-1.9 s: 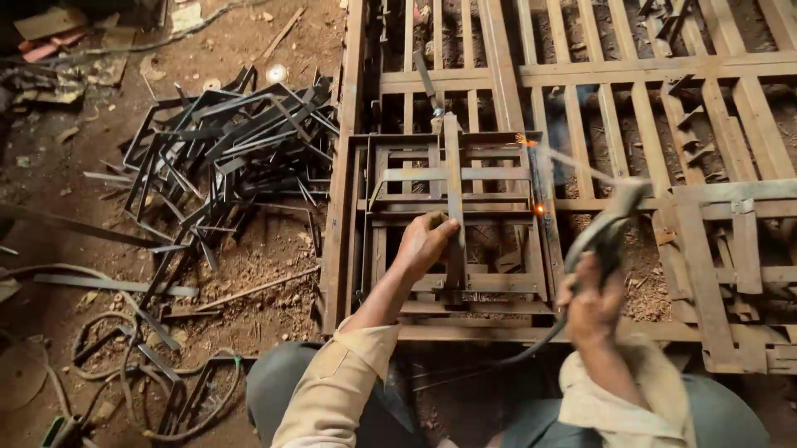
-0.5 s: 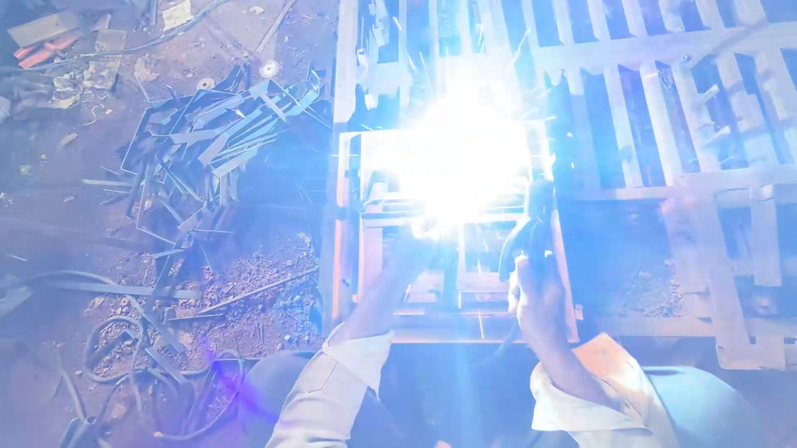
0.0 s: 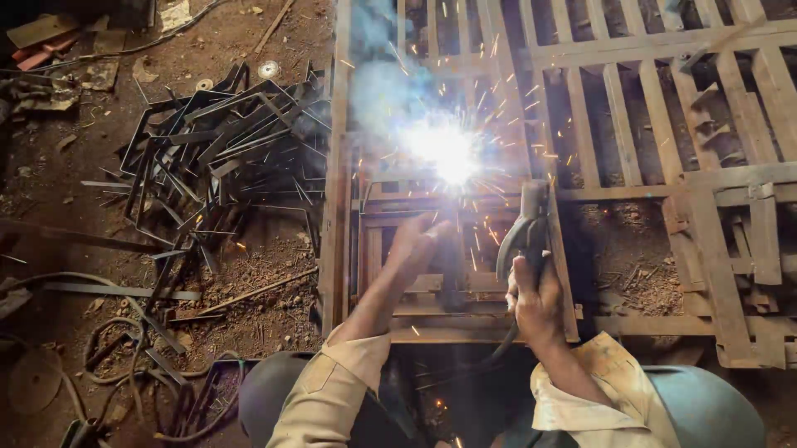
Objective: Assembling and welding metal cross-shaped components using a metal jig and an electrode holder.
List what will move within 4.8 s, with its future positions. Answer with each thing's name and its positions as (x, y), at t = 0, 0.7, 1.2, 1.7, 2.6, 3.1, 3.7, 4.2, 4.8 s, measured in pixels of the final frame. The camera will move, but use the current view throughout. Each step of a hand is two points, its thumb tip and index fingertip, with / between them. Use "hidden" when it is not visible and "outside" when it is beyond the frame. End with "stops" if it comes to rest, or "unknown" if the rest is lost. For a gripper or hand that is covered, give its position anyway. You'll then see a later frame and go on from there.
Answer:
welding electrode holder: (528, 231) (524, 231) (522, 230) (525, 222) (437, 228) (431, 239) (430, 237) (431, 237) (438, 238)
cross of bent steel strips: (453, 172) (450, 172) (447, 171) (444, 164) (442, 149) (452, 153) (426, 168) (433, 166) (449, 161)
left hand: (445, 224)/(446, 224) (445, 223)/(443, 230) (443, 222)/(443, 232) (442, 218)/(439, 219) (450, 211)/(447, 214) (447, 204)/(446, 199) (432, 234)/(438, 232) (444, 242)/(453, 232) (454, 230)/(452, 213)
right hand: (516, 260)/(518, 259) (514, 259)/(513, 262) (514, 259)/(513, 262) (516, 263)/(520, 253) (461, 260)/(460, 226) (451, 261)/(451, 227) (446, 259)/(451, 226) (442, 261)/(451, 227) (448, 258)/(458, 227)

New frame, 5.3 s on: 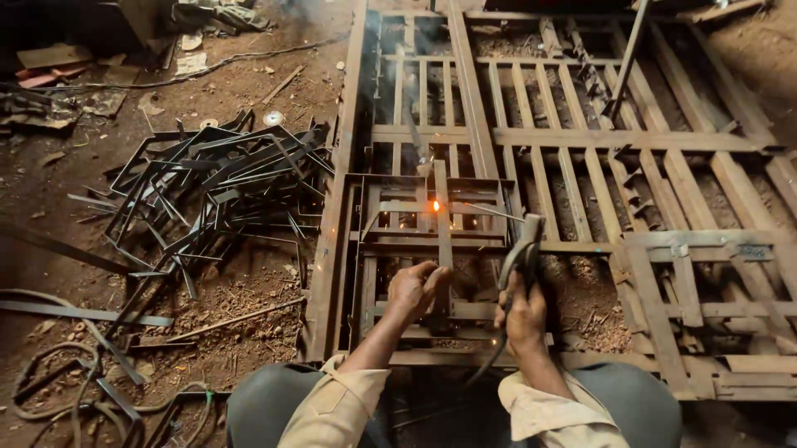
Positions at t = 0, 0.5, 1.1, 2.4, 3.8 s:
welding electrode holder: (523, 259) (501, 260) (503, 263) (599, 298) hidden
cross of bent steel strips: (442, 208) (445, 210) (449, 212) (449, 217) (535, 154)
left hand: (446, 270)/(439, 271) (442, 270)/(442, 271) (446, 272)/(439, 278) (450, 278)/(444, 290) (497, 237)/(499, 253)
right hand: (517, 275)/(510, 285) (497, 280)/(491, 286) (496, 277)/(492, 286) (599, 311)/(598, 309) (610, 226)/(614, 227)

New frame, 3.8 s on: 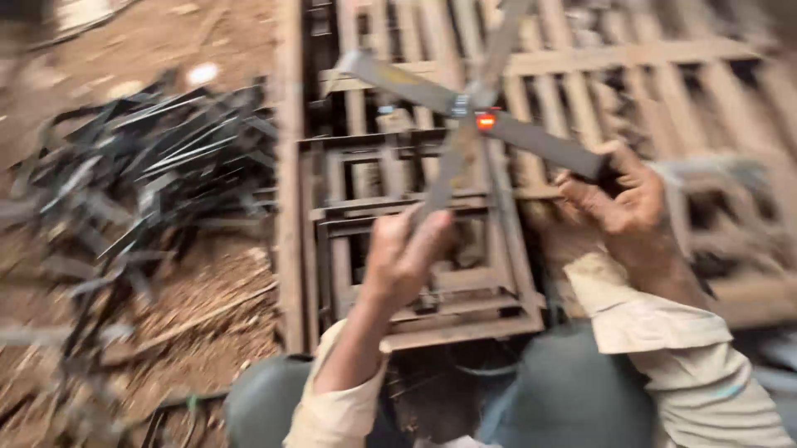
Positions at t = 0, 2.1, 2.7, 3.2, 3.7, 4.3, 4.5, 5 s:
bent steel strip with yellow marks: hidden hidden (197, 278) (191, 273) (137, 303) (412, 274) (451, 260) (439, 244)
left hand: (440, 223)/(447, 237) (252, 285)/(252, 284) (240, 299)/(225, 314) (237, 291)/(233, 290) (133, 363)/(131, 377) (322, 322)/(294, 318) (376, 282)/(349, 273) (371, 264)/(346, 260)
right hand: (567, 183)/(572, 181) (563, 299)/(558, 286) (505, 292)/(487, 276) unknown

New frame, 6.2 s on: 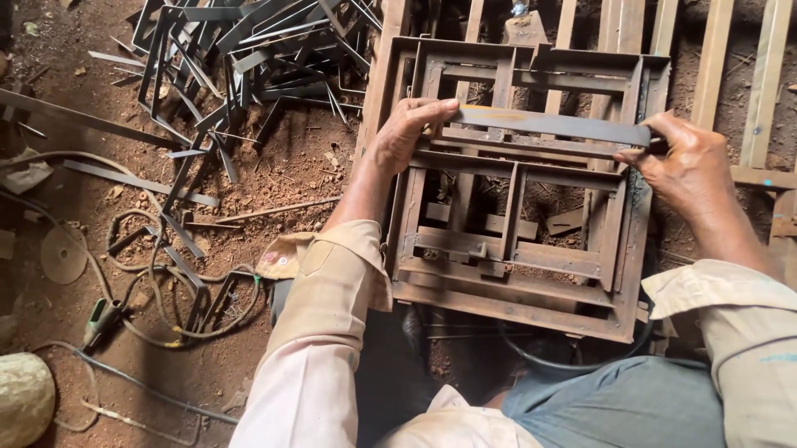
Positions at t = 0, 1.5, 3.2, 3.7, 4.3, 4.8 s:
bent steel strip with yellow marks: (543, 124) (548, 117) (420, 74) (420, 74) (420, 74) (471, 105)
plain grey bent steel strip: (331, 15) (331, 15) (331, 15) (331, 15) outside outside
left hand: (450, 105)/(450, 120) (437, 132)/(427, 120) (272, 88)/(237, 66) (297, 48)/(290, 29) (366, 15)/(340, 1) (280, 16)/(279, 17)
right hand: (616, 151)/(635, 143) (690, 130)/(687, 102) unknown

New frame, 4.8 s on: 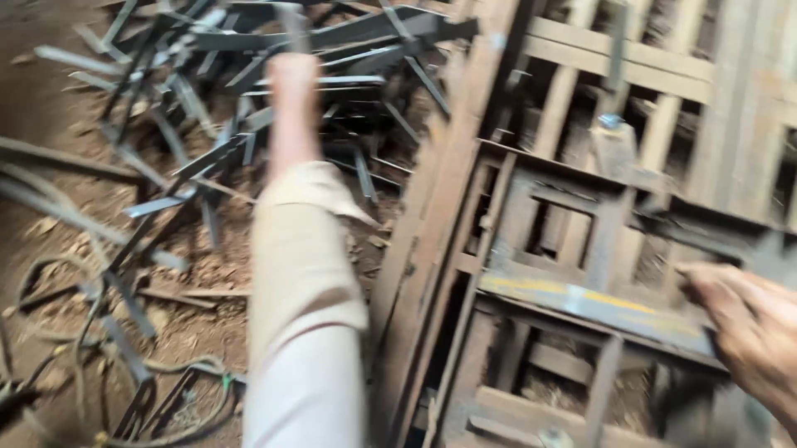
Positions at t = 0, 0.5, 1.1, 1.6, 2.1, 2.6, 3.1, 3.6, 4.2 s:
bent steel strip with yellow marks: (583, 301) (664, 351) (656, 326) stops
plain grey bent steel strip: (294, 27) (156, 104) (349, 264) outside (724, 428) (694, 372) (690, 370) (669, 353) (662, 340)
left hand: (309, 65)/(307, 64) (175, 166)/(218, 194) outside outside outside outside outside outside/(565, 434) (561, 434)/(551, 424)
right hand: (709, 277)/(690, 272) (671, 278)/(666, 273) outside/(748, 289) outside outside outside/(639, 440) outside/(627, 440) outside/(610, 439) outside/(607, 442)

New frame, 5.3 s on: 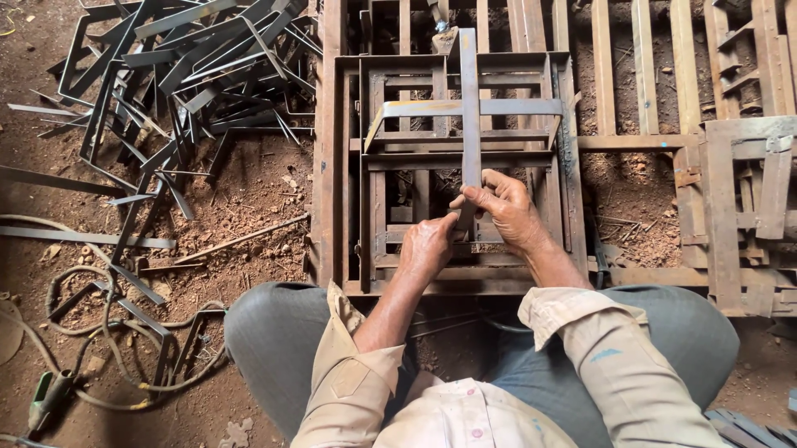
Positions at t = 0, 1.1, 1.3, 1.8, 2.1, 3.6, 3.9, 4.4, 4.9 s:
welding electrode holder: hidden hidden hidden (594, 242) (594, 242) hidden (562, 195) (531, 179) (526, 175)
plain grey bent steel strip: (471, 108) (461, 118) (463, 104) (453, 103) (453, 123) (449, 123) stops
left hand: (450, 233)/(453, 225) (457, 211)/(454, 207) (437, 215)/(455, 195) (438, 198)/(440, 194) (442, 197)/(441, 198) (452, 221)/(441, 219) (453, 220)/(439, 220) (451, 220)/(438, 219) (444, 221)/(434, 218)
right hand: (467, 187)/(465, 192) (619, 153)/(621, 132) outside (631, 393)/(639, 398) (558, 390)/(572, 390) unknown

